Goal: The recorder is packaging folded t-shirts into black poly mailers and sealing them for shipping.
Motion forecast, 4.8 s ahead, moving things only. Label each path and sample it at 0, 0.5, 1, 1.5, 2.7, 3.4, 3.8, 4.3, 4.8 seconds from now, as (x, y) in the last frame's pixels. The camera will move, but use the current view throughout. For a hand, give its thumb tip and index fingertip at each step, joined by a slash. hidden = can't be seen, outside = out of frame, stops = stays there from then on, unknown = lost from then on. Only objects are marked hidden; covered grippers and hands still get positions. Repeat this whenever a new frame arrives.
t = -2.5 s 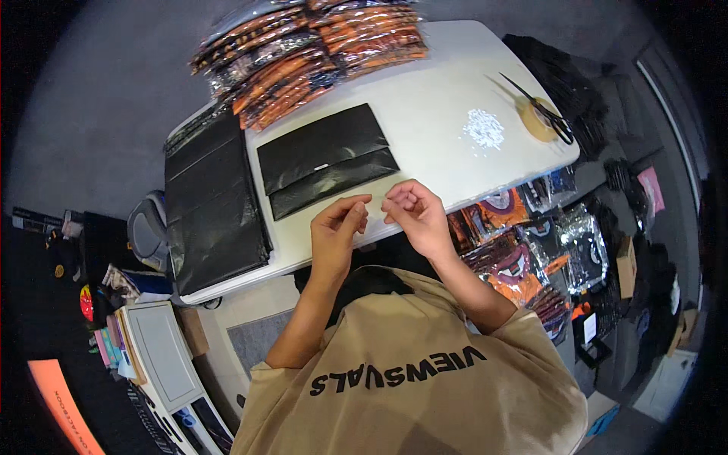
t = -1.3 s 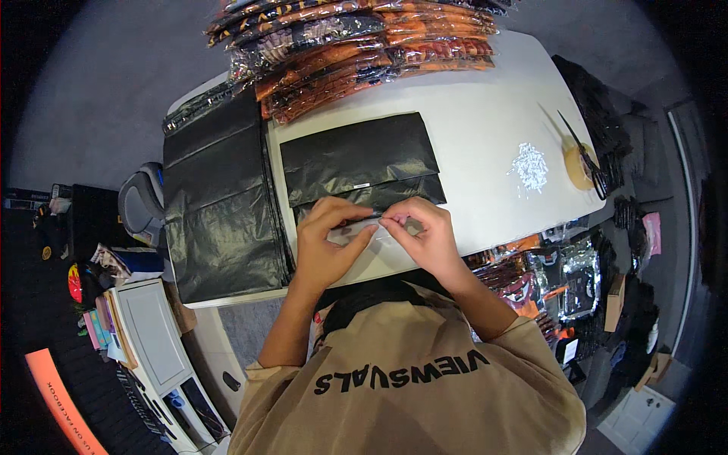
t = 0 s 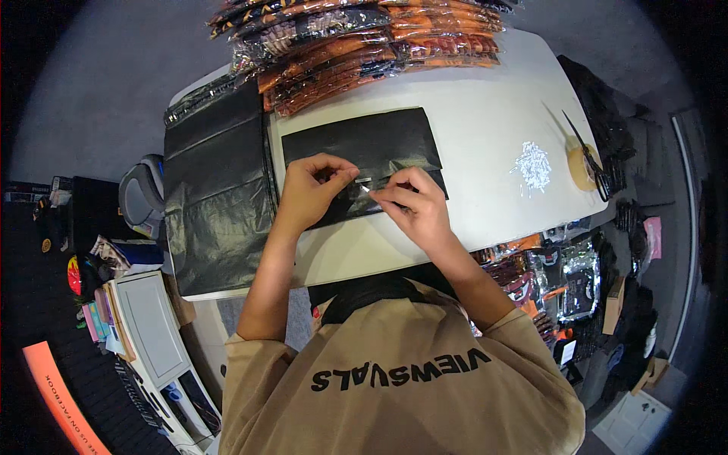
left hand: (352, 175)/(351, 172) (354, 171)/(349, 163) (356, 173)/(351, 163) (355, 175)/(351, 166) (353, 200)/(360, 181) (355, 212)/(351, 184) (363, 205)/(343, 172) (373, 201)/(354, 165) (381, 192)/(350, 155)
right hand: (378, 200)/(379, 194) (379, 196)/(379, 191) (378, 194)/(382, 191) (380, 196)/(376, 190) (383, 206)/(381, 189) (385, 208)/(379, 185) (384, 205)/(386, 168) (377, 200)/(384, 164) (368, 183)/(368, 147)

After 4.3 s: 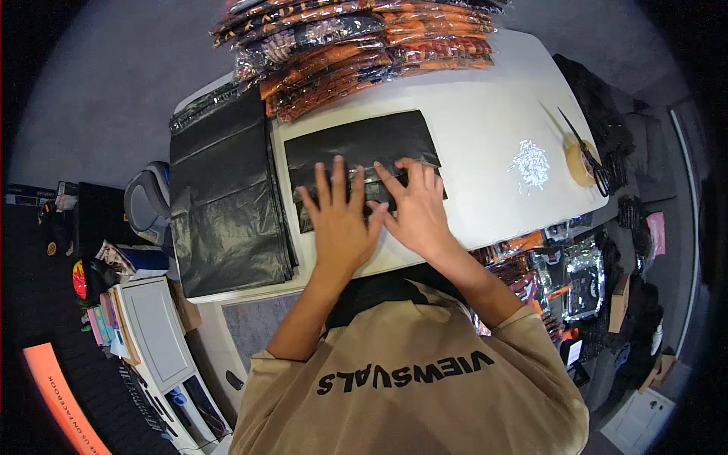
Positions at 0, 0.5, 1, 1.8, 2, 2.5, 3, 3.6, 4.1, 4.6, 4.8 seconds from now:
folded black poly mailer package: (364, 165) (364, 165) (364, 165) (364, 165) (364, 165) (358, 166) (362, 166) (370, 180) (363, 178) stops
left hand: (373, 203)/(353, 169) (380, 194)/(349, 159) (366, 148)/(341, 118) (314, 156)/(290, 133) (353, 155)/(331, 126) (301, 181)/(278, 158) (304, 189)/(290, 160) (296, 189)/(288, 158) (351, 159)/(325, 135) (298, 178)/(280, 163) (298, 181)/(295, 181)
right hand: (377, 203)/(382, 167) (367, 186)/(367, 151) (363, 149)/(368, 115) (396, 135)/(409, 106) (360, 156)/(364, 120) (408, 180)/(421, 142) (420, 171)/(432, 143) (438, 184)/(446, 150) (383, 159)/(395, 127) (422, 163)/(433, 159) (414, 171)/(428, 169)

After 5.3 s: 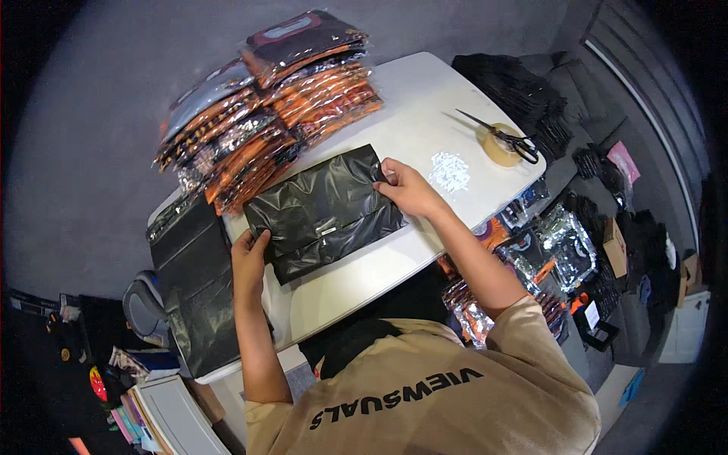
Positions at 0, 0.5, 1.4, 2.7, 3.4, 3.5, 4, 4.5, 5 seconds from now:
folded black poly mailer package: (324, 213) (398, 111) (417, 99) (422, 94) (429, 95) stops
left hand: (265, 229)/(270, 227) (346, 117)/(345, 105) (394, 134)/(386, 114) (422, 103)/(409, 87) (429, 267)/(411, 223) (411, 270)/(393, 225) (270, 294)/(272, 288) (272, 347)/(257, 332) (269, 343)/(260, 333)
right hand: (374, 186)/(382, 182) (449, 81)/(455, 73) (446, 93)/(433, 76) (455, 96)/(450, 79) (402, 209)/(350, 215) (386, 196)/(335, 212) (322, 305)/(313, 290) (288, 339)/(268, 326) (289, 341)/(268, 326)

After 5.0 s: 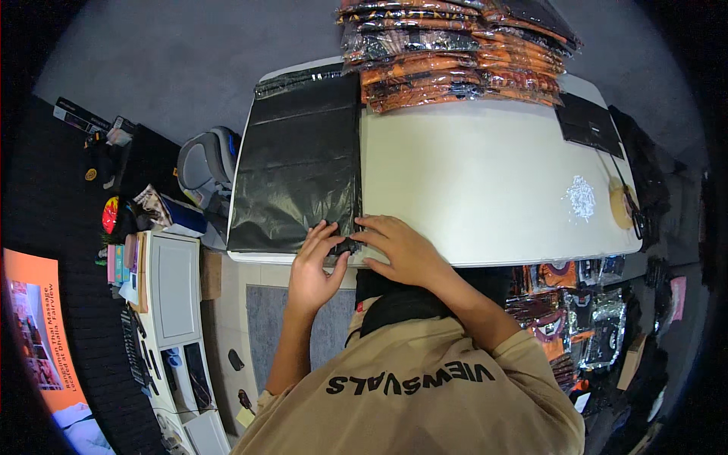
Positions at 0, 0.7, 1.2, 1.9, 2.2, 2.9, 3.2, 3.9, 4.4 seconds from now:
flat empty black poly mailer: (297, 163) (299, 159) (303, 171) (386, 183) (443, 172) (446, 178) (444, 179) (454, 176) (454, 176)
left hand: (345, 253)/(341, 238) (316, 239)/(315, 238) (342, 255)/(341, 256) (420, 215)/(423, 203) (426, 217)/(426, 190) (448, 249)/(449, 213) (440, 248)/(442, 215) (446, 135)/(442, 135) (401, 6)/(423, 14)
right hand: (367, 261)/(356, 236) (367, 261)/(356, 237) (368, 264)/(359, 236) (453, 206)/(452, 201) (516, 154)/(524, 150) (531, 164)/(537, 146) (493, 187)/(506, 156) (468, 146)/(473, 124) (442, 7)/outside

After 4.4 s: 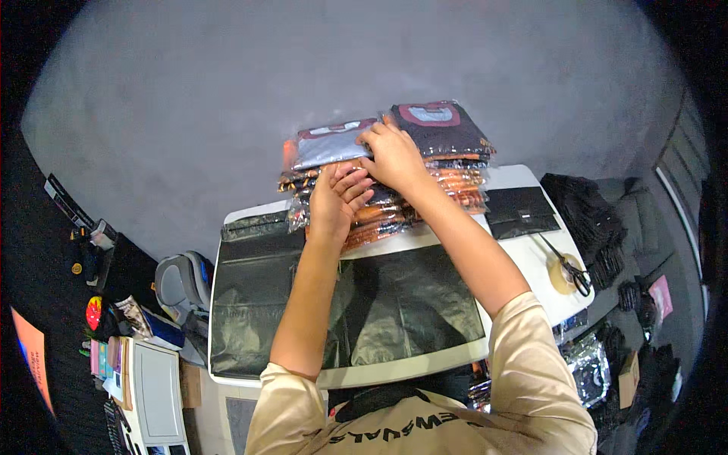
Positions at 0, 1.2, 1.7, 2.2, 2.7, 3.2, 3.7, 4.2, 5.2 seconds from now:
bagged grey t-shirt with maroon collar: (337, 142) (377, 310) (381, 315) stops
left hand: (330, 165)/(351, 166) (344, 322)/(349, 316) (381, 320)/(374, 293) (399, 310)/(382, 280) (398, 309)/(385, 279) (377, 305)/(360, 277) (375, 313)/(352, 283) (367, 323)/(340, 296) (383, 302)/(365, 273)
right hand: (366, 157)/(363, 142) (418, 354)/(411, 351) (392, 323)/(390, 296) (388, 309)/(390, 280) (392, 313)/(397, 281) (387, 310)/(395, 278) (396, 308)/(405, 277) (394, 318)/(410, 287) (403, 306)/(413, 277)

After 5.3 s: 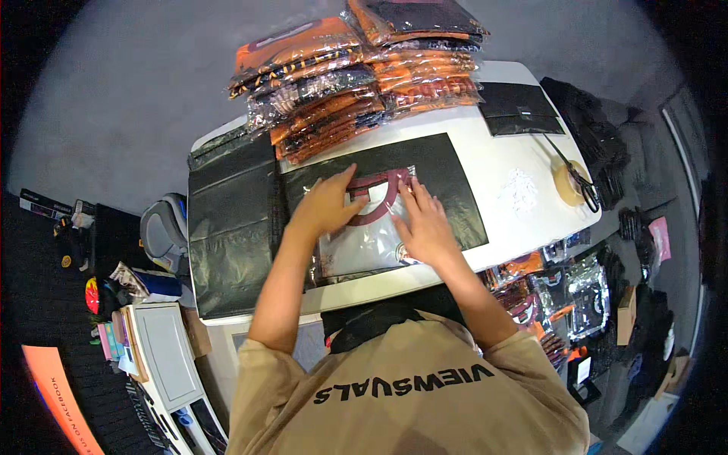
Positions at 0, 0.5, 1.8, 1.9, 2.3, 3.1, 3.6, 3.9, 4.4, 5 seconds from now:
bagged grey t-shirt with maroon collar: (364, 224) (361, 224) (232, 228) (234, 231) stops
left hand: (366, 200)/(350, 167) (359, 203)/(348, 194) (203, 224)/(184, 209) (206, 226)/(187, 209) (203, 228)/(178, 214) (206, 229)/(184, 213) (206, 232)/(187, 216) unknown
right hand: (396, 219)/(405, 183) (397, 217)/(414, 175) (311, 264)/(297, 248) (312, 261)/(298, 244) (319, 269)/(302, 260) (318, 259)/(307, 256) (314, 255)/(300, 251) (314, 252)/(297, 248) (317, 257)/(306, 254) (303, 246)/(306, 239)

